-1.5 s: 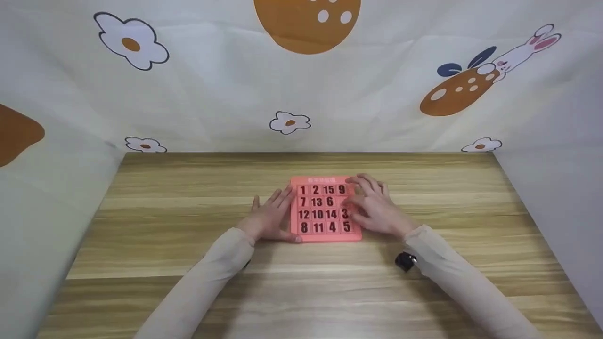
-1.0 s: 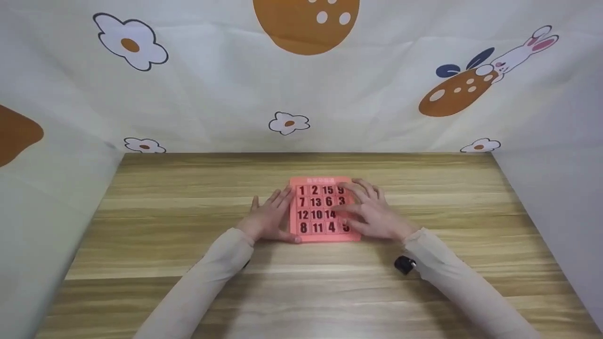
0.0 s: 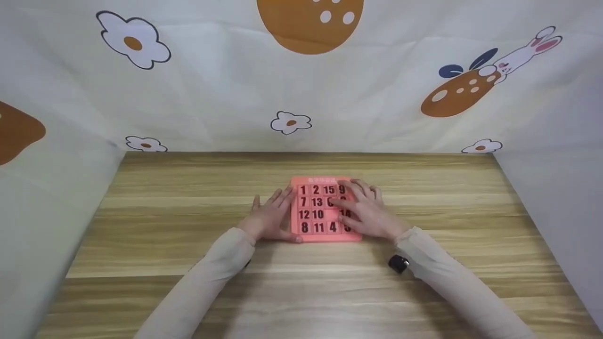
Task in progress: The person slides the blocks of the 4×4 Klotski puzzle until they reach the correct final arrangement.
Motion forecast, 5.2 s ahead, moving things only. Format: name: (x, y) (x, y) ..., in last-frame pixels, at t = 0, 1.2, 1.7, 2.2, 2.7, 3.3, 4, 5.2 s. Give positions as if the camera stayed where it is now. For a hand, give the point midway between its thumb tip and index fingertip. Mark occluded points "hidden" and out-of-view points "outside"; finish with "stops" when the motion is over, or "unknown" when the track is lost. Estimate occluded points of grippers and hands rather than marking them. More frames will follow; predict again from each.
right hand: (330, 213) (319, 217) (319, 218) (326, 223) (327, 223) (318, 222) (343, 210) (343, 216)

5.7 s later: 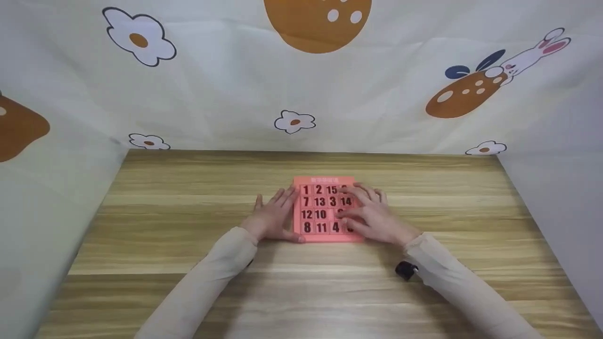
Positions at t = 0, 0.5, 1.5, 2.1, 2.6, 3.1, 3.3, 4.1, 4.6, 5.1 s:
pink number 10 tile: (320, 214) (324, 215) hidden hidden hidden hidden hidden (334, 214) stops
pink number 7 tile: (306, 202) (306, 202) (306, 202) (307, 202) (320, 202) stops
pink number 2 tile: (318, 190) (318, 190) (318, 190) (318, 190) (318, 190) (318, 190) (316, 190) (305, 190) stops
right hand: (337, 222) (324, 223) (317, 204) (309, 206) (310, 203) (312, 207) (316, 200) (329, 204) (328, 204) (323, 209)

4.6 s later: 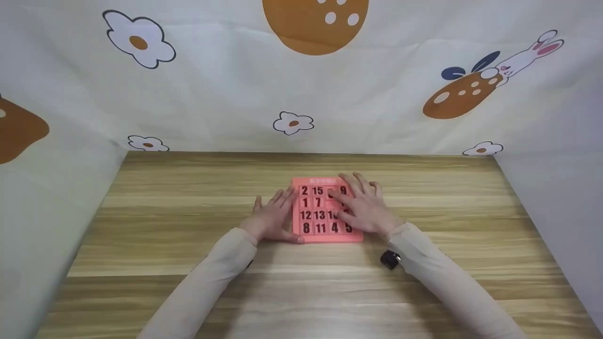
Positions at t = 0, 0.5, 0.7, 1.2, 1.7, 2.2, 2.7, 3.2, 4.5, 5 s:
pink number 3 tile: (331, 193) (330, 190) (330, 190) (330, 190) (330, 190) (317, 191) stops
pink number 7 tile: (318, 202) (319, 202) (323, 202) (327, 202) stops
pink number 15 tile: (318, 190) (318, 190) (318, 190) (318, 192) (318, 202) stops
right hand: (327, 205) (322, 209) (322, 212) (316, 207) (319, 203) (323, 203) (315, 200) (341, 198) (345, 213) (345, 225)

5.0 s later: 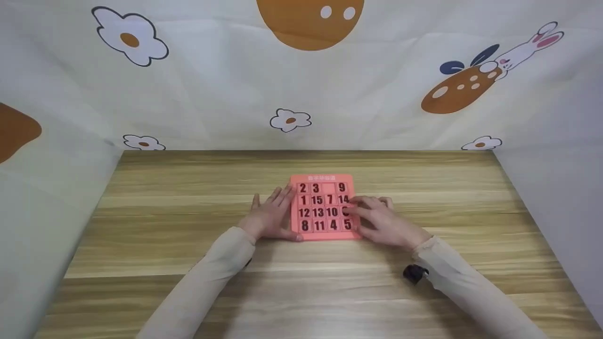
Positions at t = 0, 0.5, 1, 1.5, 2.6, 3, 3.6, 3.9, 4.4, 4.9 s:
pink number 3 tile: (316, 187) (316, 187) (315, 188) (319, 188) hidden hidden (329, 187) stops
right hand: (344, 222) (320, 201) (321, 199) (323, 196) (305, 203) (313, 187) (336, 185) (342, 189) (342, 204) (322, 207)

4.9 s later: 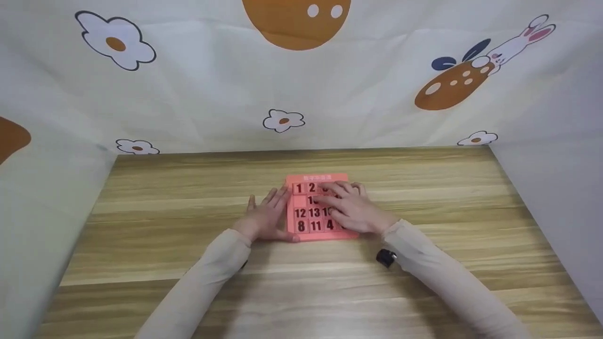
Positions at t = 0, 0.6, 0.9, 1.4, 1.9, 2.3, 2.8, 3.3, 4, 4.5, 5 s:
pink number 14 tile: (339, 198) (339, 198) (339, 198) (339, 198) (339, 198) (339, 198) (339, 198) (339, 198) (339, 199) (341, 211) (341, 211)
pink number 10 tile: (328, 212) (328, 212) (328, 212) (327, 209) (326, 199) (326, 199) (326, 199) (326, 199) (326, 199) (326, 199) (339, 199)
pink number 6 tile: (341, 210) (341, 210) (341, 210) (341, 210) (341, 210) (341, 210) (341, 210) (342, 210) (343, 224) stops
pink number 7 tile: (325, 199) (325, 199) (313, 199) stops
pink number 15 tile: (313, 200) (299, 200) stops
pink number 4 tile: (330, 225) (330, 225) (330, 225) (330, 225) (327, 224) (321, 205) stops
pink number 5 tile: (344, 224) (344, 224) (344, 224) (344, 224) (344, 224) (344, 224) (330, 225) stops
right hand: (318, 207) (325, 203) (324, 212) (329, 216) (333, 228) (342, 222) (336, 224) (343, 214) (340, 208) (336, 211) (336, 211)

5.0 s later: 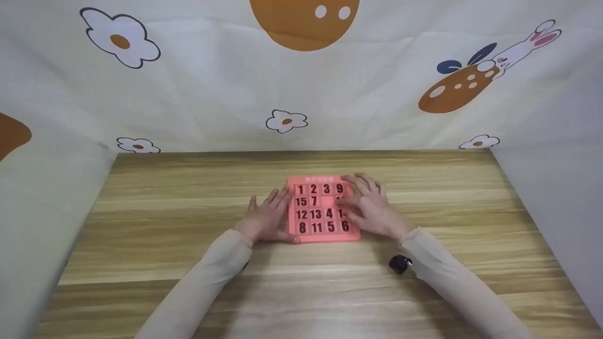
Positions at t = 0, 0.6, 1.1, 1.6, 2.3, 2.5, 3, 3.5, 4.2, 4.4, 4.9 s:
pink number 14 tile: (343, 213) (343, 213) (343, 213) (343, 213) (343, 213) (344, 226) stops
pink number 10 tile: (341, 201) (341, 200) (341, 200) (341, 200) (341, 200) (341, 200) (343, 210) stops
pink number 6 tile: (345, 226) (345, 226) (346, 225) (331, 227) stops
pink number 5 tile: (331, 227) (331, 226) (329, 214) stops
pink number 9 tile: (339, 188) (339, 188) (339, 188) (339, 188) (339, 188) (339, 188) (339, 188) (339, 188) (340, 189) (340, 188) (341, 201)
right hand: (338, 213) (336, 230) (350, 228) (345, 220) (344, 221) (346, 225) (345, 216) (342, 215) (339, 202) (341, 197) (343, 206)

